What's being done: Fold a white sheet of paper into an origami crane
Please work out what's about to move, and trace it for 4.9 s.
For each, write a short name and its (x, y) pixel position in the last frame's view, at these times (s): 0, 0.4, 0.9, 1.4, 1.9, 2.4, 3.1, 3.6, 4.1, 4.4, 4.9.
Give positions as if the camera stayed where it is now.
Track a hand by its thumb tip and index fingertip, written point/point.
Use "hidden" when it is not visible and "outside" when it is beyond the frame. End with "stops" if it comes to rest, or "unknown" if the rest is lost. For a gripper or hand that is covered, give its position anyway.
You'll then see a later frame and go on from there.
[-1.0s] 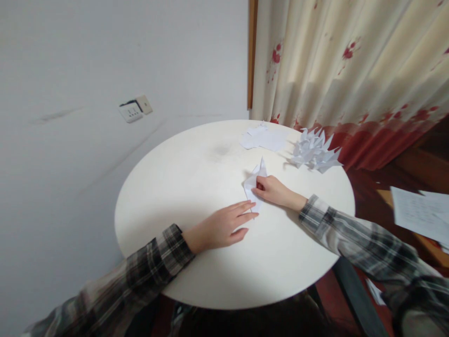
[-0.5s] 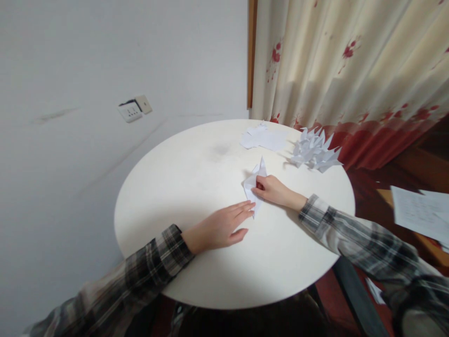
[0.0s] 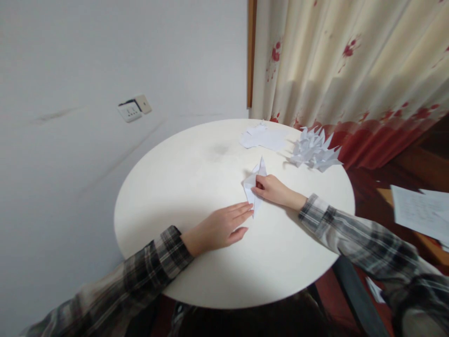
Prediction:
left hand: (245, 229)/(255, 215) (246, 230)/(256, 216) (245, 231)/(255, 215) (246, 230)/(257, 215) (247, 230)/(256, 217) (245, 227)/(257, 212) (246, 226)/(256, 217) (245, 227)/(256, 217) (245, 225)/(256, 213) (245, 214)/(253, 203) (245, 212)/(253, 201)

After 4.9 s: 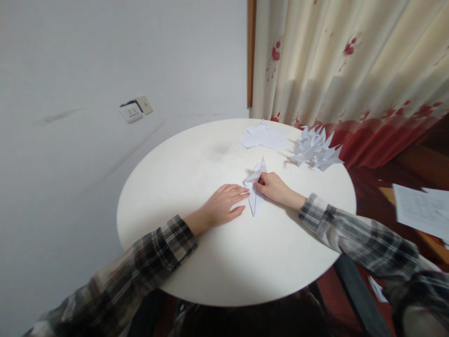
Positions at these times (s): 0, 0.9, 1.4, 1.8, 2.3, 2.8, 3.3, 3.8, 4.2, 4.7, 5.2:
left hand: (244, 206)/(252, 196) (242, 208)/(251, 199) (242, 217)/(250, 205) (243, 221)/(253, 210) (243, 223)/(254, 216) (243, 202)/(248, 192) (243, 211)/(249, 206) (245, 220)/(251, 215) (244, 215)/(250, 216) (244, 207)/(249, 192) (241, 209)/(251, 200)

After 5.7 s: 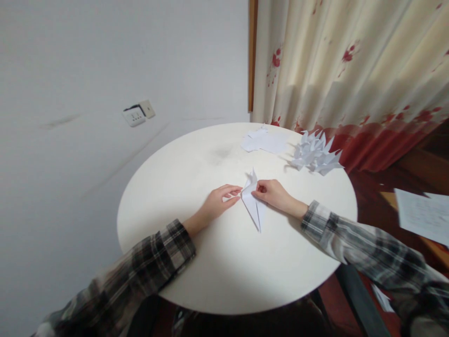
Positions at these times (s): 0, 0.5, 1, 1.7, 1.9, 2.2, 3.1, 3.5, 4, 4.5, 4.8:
right hand: (253, 193)/(257, 196) (251, 195)/(255, 198) (251, 192)/(254, 196) (244, 183)/(253, 195) (246, 181)/(253, 195) (248, 175)/(254, 191) (243, 176)/(252, 188) (247, 192)/(251, 194) stops

